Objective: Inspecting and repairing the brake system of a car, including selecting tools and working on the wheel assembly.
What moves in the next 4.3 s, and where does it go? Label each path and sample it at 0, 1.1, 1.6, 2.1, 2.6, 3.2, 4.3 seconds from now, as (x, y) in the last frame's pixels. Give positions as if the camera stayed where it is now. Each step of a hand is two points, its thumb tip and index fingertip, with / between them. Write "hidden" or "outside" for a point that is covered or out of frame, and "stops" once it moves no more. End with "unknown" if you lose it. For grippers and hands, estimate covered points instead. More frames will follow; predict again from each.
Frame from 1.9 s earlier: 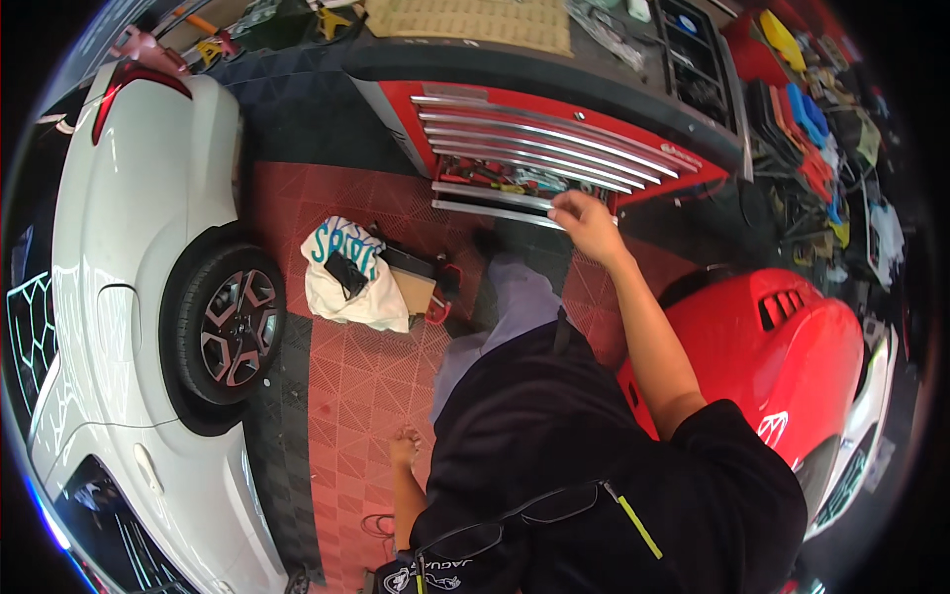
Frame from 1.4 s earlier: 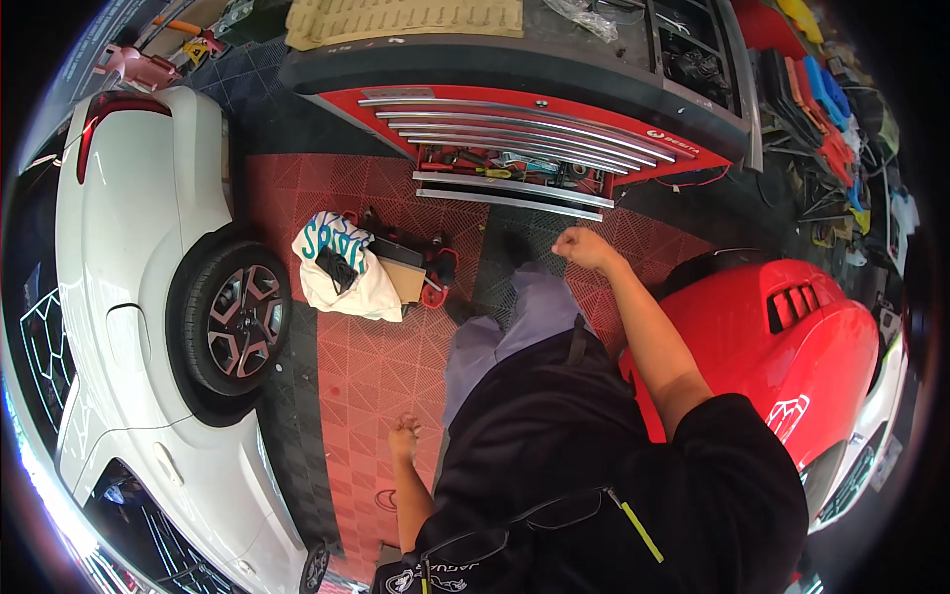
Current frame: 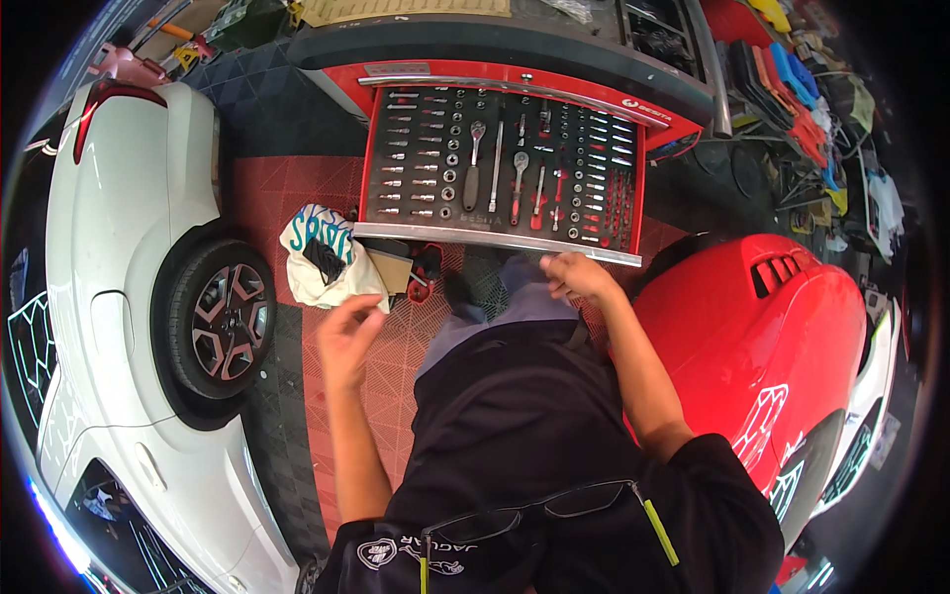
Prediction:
red socket-set drawer with silver handle: (505, 168) (504, 192) stops

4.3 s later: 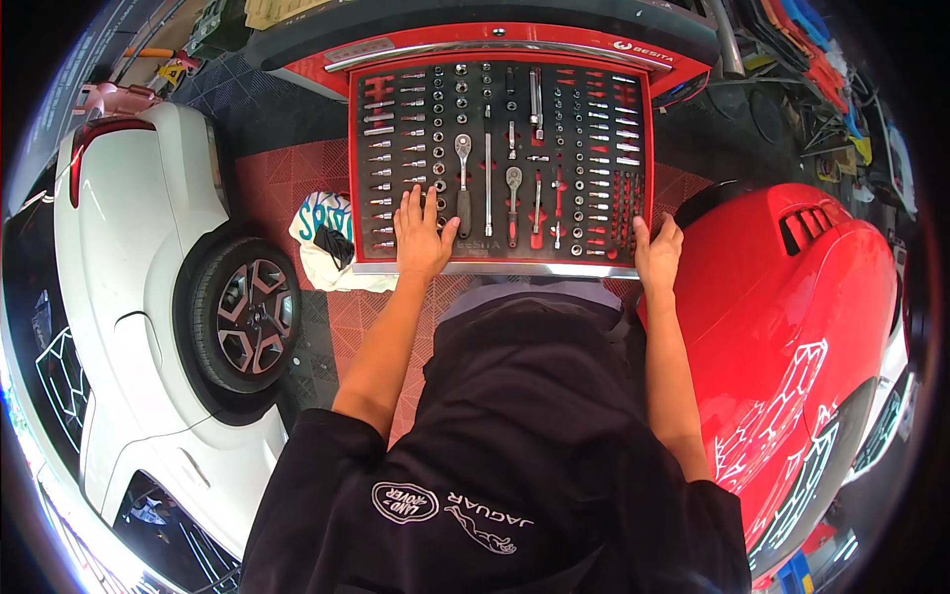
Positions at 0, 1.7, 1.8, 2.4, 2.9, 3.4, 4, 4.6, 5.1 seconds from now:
small chrome socket: hidden (471, 211) (469, 214) (446, 239) (439, 248) (469, 256) (449, 261) (398, 287) (396, 289)
short chrome extension bar: (512, 141) (512, 132) (513, 132) (512, 134) (484, 168) (481, 261) (462, 261) (403, 310) (403, 311)
left hand: (456, 221)/(431, 189) (466, 213)/(465, 200) (463, 220)/(463, 206) (440, 247)/(440, 231) (431, 255)/(434, 243) (458, 258)/(463, 248) (450, 261)/(453, 254) (402, 321)/(409, 303) (395, 315)/(403, 306)
right hand: (636, 224)/(658, 221) (507, 143)/(515, 145) (504, 142)/(515, 146) (500, 140)/(516, 137) (485, 166)/(482, 166) (491, 264)/(485, 251) (462, 257)/(464, 249) (454, 183)/(469, 178) (462, 167)/(477, 169)

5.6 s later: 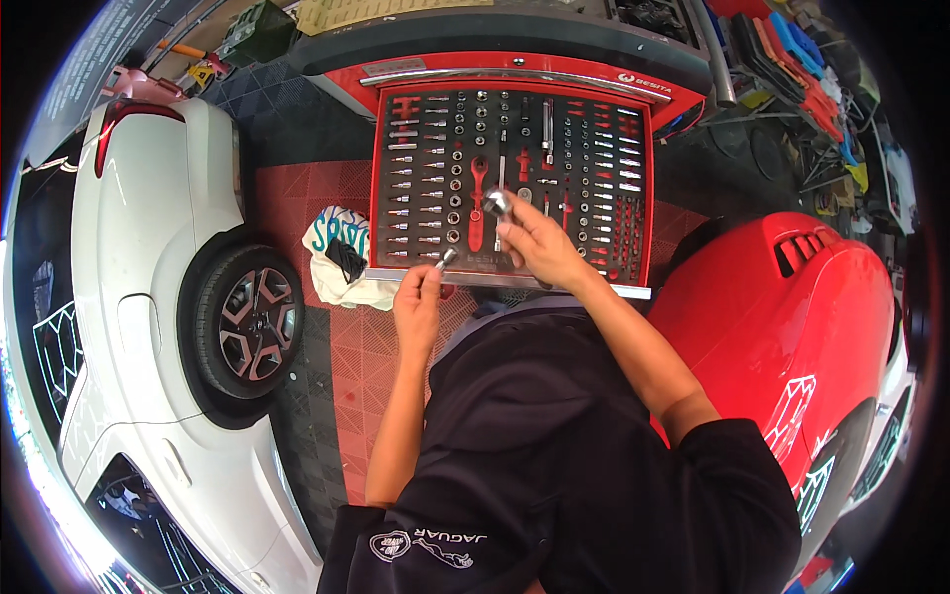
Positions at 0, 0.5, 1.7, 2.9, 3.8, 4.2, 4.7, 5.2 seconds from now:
red socket-set drawer with silver handle: (511, 186) (511, 186) (511, 186) (511, 186) (511, 186) (511, 186) (511, 182) (505, 152)
large chrome ratchet with black grip: (518, 223) (510, 239) (533, 245) (573, 244) (503, 294) (486, 362) (509, 468) (498, 486)
small chrome socket: (450, 255) (464, 245) (488, 257) (515, 238) (473, 312) hidden hidden hidden
short chrome extension bar: (439, 267) (454, 260) (497, 246) (532, 226) (478, 301) (466, 385) hidden hidden
left hand: (434, 270)/(440, 276) (447, 263)/(460, 270) (483, 255)/(483, 280) (521, 230)/(527, 249) (481, 318)/(485, 309) (470, 375)/(477, 378) (502, 461)/(512, 465) (492, 480)/(503, 487)
right hand: (503, 228)/(493, 199) (507, 248)/(490, 208) (533, 255)/(515, 220) (563, 239)/(571, 233) (501, 304)/(485, 278) (501, 336)/(484, 316) (530, 285)/(521, 271) (521, 223)/(532, 200)

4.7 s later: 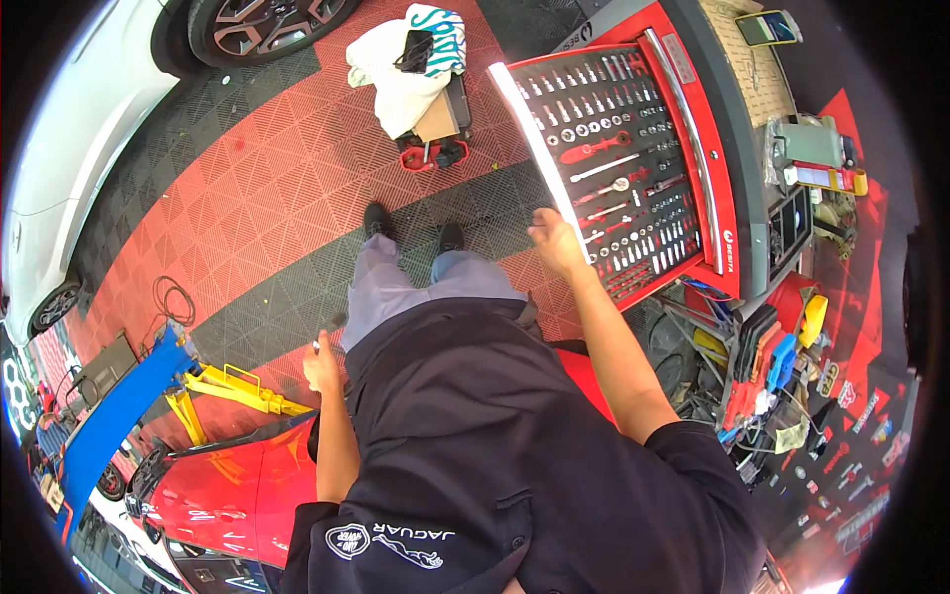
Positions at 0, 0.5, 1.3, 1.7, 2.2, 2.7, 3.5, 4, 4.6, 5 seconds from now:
red socket-set drawer with silver handle: (609, 171) (622, 156) (651, 152) (656, 139) stops
large chrome ratchet with black grip: (321, 343) (282, 351) (271, 295) (248, 309) (207, 246) (248, 239) (254, 223) (257, 220) stops
left hand: (324, 330)/(322, 344) (285, 340)/(282, 357) (275, 282)/(272, 300) (254, 294)/(252, 311) (207, 249)/(206, 258) (247, 247)/(247, 248) (240, 236)/(241, 237) (241, 226)/(240, 231) stops
right hand: (534, 229)/(538, 214) (570, 194)/(588, 195) (631, 173)/(649, 187) (597, 168)/(608, 174) (415, 210)/(417, 207) (320, 205)/(331, 204) (413, 154)/(423, 158) (418, 123)/(419, 114) (413, 131)/(417, 124) (415, 138)/(420, 130)

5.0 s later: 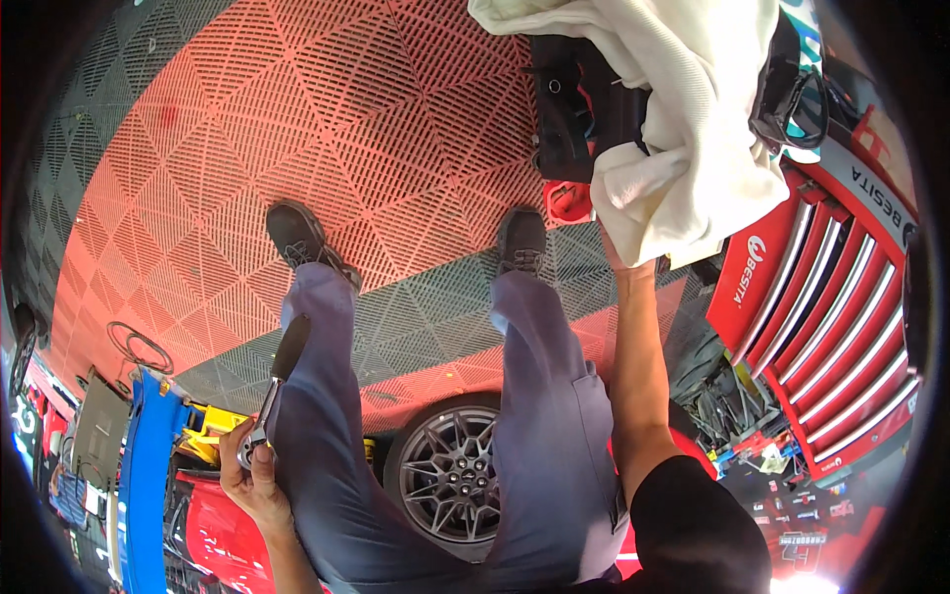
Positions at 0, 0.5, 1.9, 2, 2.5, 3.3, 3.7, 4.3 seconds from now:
large chrome ratchet with black grip: (275, 383) (273, 385) (277, 384) (273, 387) (264, 380) (223, 509) (201, 523) (139, 474)
black tool roll with red trim: (619, 126) (594, 162) (608, 242) (609, 255) (538, 266) hidden hidden hidden
left hand: (260, 447)/(250, 422) (258, 444)/(248, 423) (266, 437)/(259, 420) (263, 439)/(257, 422) (244, 428)/(250, 410) (232, 531)/(236, 521) (211, 543)/(216, 530) (139, 482)/(147, 472)
right hand: (639, 188)/(642, 165) (632, 208)/(605, 189) (589, 294)/(610, 274) (594, 310)/(615, 288) (574, 336)/(589, 298) unknown

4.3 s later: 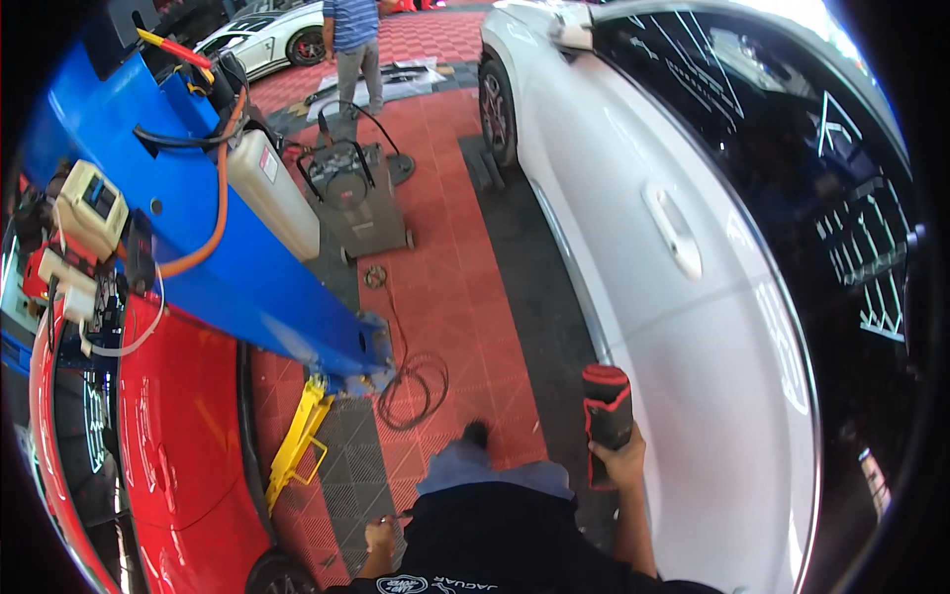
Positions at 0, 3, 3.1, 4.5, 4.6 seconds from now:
black tool roll with red trim: (607, 420) outside outside outside outside
left hand: (393, 515)/(391, 514) outside outside outside outside
right hand: (594, 443)/(617, 418) outside outside outside outside

